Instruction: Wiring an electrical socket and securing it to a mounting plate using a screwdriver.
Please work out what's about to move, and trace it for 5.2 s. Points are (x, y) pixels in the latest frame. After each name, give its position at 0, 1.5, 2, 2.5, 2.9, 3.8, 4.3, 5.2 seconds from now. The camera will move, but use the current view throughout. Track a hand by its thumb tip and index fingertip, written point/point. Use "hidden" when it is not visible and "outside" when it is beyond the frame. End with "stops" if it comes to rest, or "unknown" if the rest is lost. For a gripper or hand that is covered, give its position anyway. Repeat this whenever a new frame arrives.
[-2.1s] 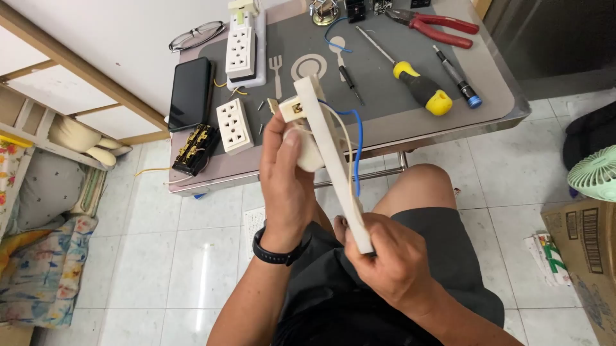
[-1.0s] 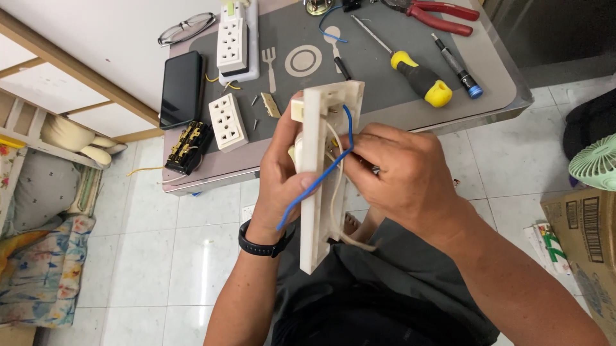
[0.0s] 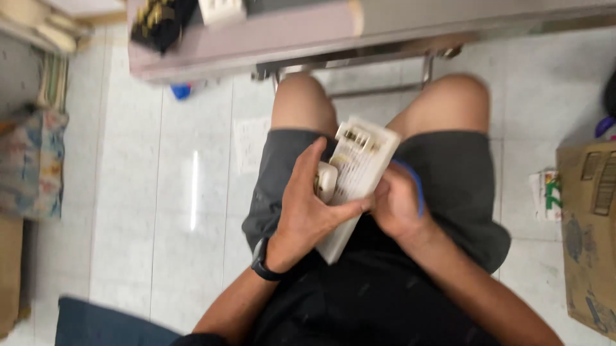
white perforated mounting plate with fuse holder and wires: (354, 187) (399, 66) (388, 58) (388, 52) (391, 27) outside outside outside
white rocker switch with yellowed button: (325, 181) (366, 72) outside outside outside outside outside outside
left hand: (368, 205)/(320, 140) (362, 93)/(329, 19) (364, 29)/outside outside outside outside outside outside
right hand: (370, 164)/(355, 153) (387, 127)/(400, 83) (401, 97)/(394, 65) (400, 91)/(388, 58) (403, 62)/(388, 33) (376, 50)/(388, 10) (364, 41)/(351, 70) (323, 177)/(323, 186)

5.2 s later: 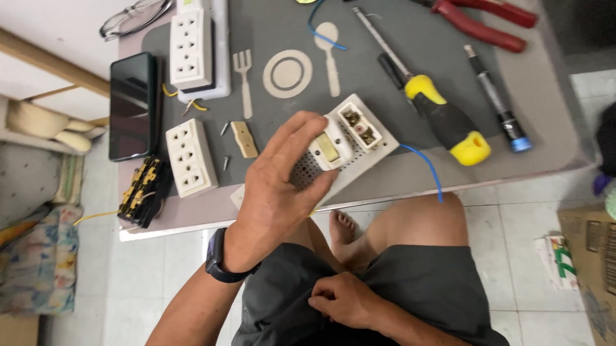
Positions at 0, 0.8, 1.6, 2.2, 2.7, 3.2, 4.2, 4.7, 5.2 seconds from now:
white perforated mounting plate with fuse holder and wires: (322, 168) (337, 177) (328, 183) (324, 198) (319, 207) (332, 211) (324, 187) (336, 185) (330, 185)
white rocker switch with yellowed button: (330, 146) (336, 140) (327, 156) (317, 157) (314, 162) (328, 165) (325, 156) (341, 147) (344, 158)
left hand: (332, 170)/(324, 124) (335, 166)/(321, 118) (332, 209)/(322, 134) (333, 229)/(312, 120) (332, 233)/(318, 125) (356, 242)/(308, 121) (338, 214)/(321, 117) (333, 169)/(328, 116) (350, 194)/(339, 131)
right hand: (309, 299)/(311, 308) (336, 263)/(335, 263) (383, 224)/(372, 208) (343, 193)/(328, 193) (370, 191)/(367, 206) (365, 204)/(369, 232) (377, 215)/(374, 185) (375, 176)/(358, 167) (371, 177)/(355, 169)

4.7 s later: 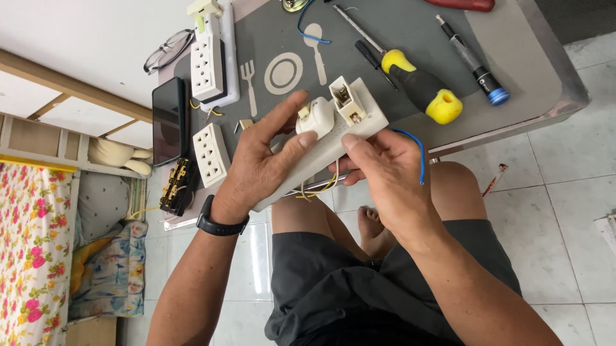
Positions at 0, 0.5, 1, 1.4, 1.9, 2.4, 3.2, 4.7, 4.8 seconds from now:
white perforated mounting plate with fuse holder and wires: (316, 152) (310, 152) (313, 163) (311, 160) (304, 157) (305, 159) (311, 154) (320, 167) (321, 172)
white rocker switch with yellowed button: (316, 118) (317, 125) (309, 139) (302, 136) (288, 146) (288, 144) (297, 141) (316, 136) (315, 140)
left hand: (309, 136)/(303, 93) (324, 155)/(311, 104) (307, 167)/(286, 110) (298, 161)/(287, 122) (290, 176)/(272, 135) (291, 175)/(271, 131) (297, 172)/(279, 128) (331, 196)/(310, 112) (310, 172)/(314, 116)
right hand: (348, 139)/(337, 136) (345, 141)/(336, 139) (349, 162)/(339, 163) (345, 163)/(341, 160) (346, 168)/(338, 157) (347, 169)/(340, 155) (350, 164)/(342, 158) (357, 127)/(352, 133) (361, 123)/(356, 130)

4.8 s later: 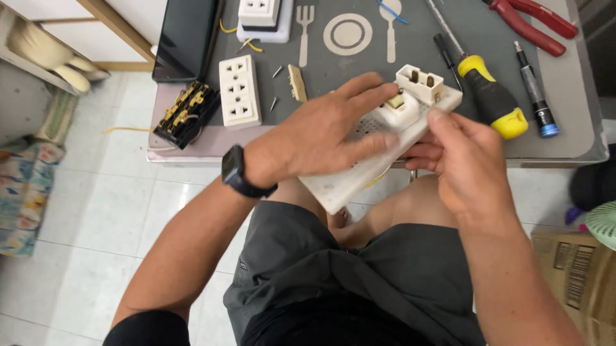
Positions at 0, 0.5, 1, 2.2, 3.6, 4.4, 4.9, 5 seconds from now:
white perforated mounting plate with fuse holder and wires: (375, 146) (379, 151) (385, 141) (382, 151) stops
white rocker switch with yellowed button: (398, 110) (402, 111) (406, 102) (400, 102) (404, 97) (400, 108) (404, 116) (404, 116)
left hand: (393, 140)/(395, 87) (381, 119)/(403, 87) (384, 110)/(408, 84) (380, 111)/(405, 81) (385, 103)/(408, 87) (372, 115)/(405, 93) (408, 165)/(403, 109) (407, 169)/(402, 106)
right hand: (432, 111)/(414, 117) (435, 97)/(421, 135) (439, 89)/(423, 124) (438, 88)/(421, 128) (430, 107)/(422, 133) (432, 104)/(420, 143) (426, 138)/(431, 182) (467, 129)/(465, 156)

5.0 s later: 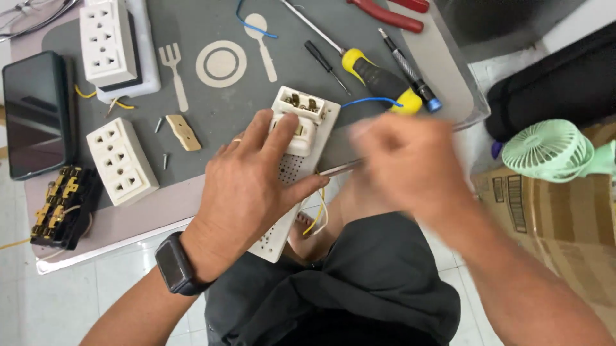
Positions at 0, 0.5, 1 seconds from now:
precision screwdriver with blue cap: (409, 69) (410, 69) (440, 37)
left hand: (322, 182)/(291, 126) (302, 144)/(288, 118) (303, 148)/(282, 111)
right hand: (358, 129)/(367, 155) (429, 91)/(432, 79) (474, 37)/(464, 24)

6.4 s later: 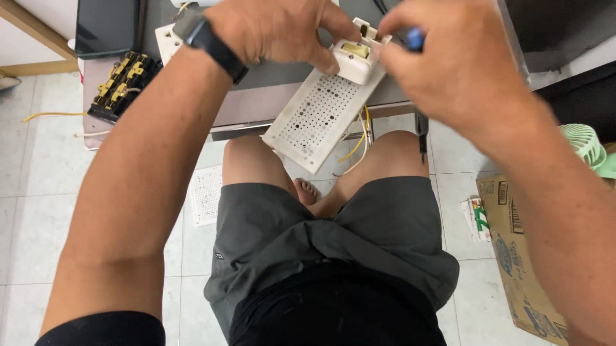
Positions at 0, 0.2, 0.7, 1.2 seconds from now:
precision screwdriver with blue cap: (421, 111) (413, 111) (410, 106) (405, 106)
right hand: (379, 46)/(382, 35) (377, 67)/(382, 52) (368, 74)/(371, 43) (369, 72)/(369, 40)

